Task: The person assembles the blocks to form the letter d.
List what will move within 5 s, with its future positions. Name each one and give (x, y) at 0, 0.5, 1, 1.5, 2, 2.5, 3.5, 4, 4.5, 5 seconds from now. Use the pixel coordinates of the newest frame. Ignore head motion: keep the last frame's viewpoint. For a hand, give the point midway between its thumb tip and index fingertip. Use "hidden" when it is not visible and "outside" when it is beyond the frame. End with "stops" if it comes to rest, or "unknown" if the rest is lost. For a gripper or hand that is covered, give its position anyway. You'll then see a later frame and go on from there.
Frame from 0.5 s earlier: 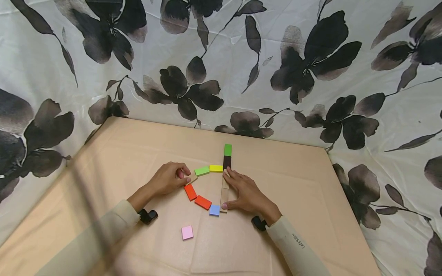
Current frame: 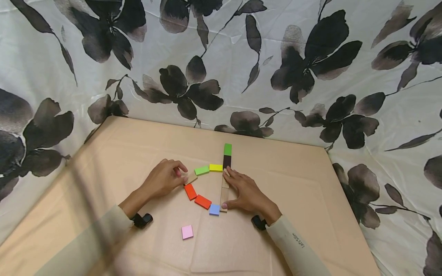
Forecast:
pink square block: (187, 232) (187, 232) (196, 234) (199, 234) (199, 234) (199, 234) (199, 234) (199, 234) (206, 236) (218, 234)
left hand: (184, 178) (181, 222) (194, 237) (212, 211) (213, 212) (214, 212) (213, 212) (204, 223) (205, 240) (218, 237)

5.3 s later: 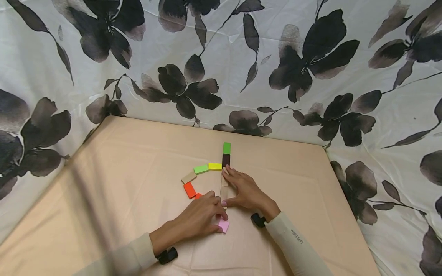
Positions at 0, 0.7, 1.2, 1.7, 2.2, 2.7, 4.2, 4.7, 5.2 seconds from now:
pink square block: (223, 225) (223, 218) (222, 217) (222, 216) (222, 216) (222, 216) (223, 216) (224, 215) hidden
left hand: (222, 228) (219, 219) stops

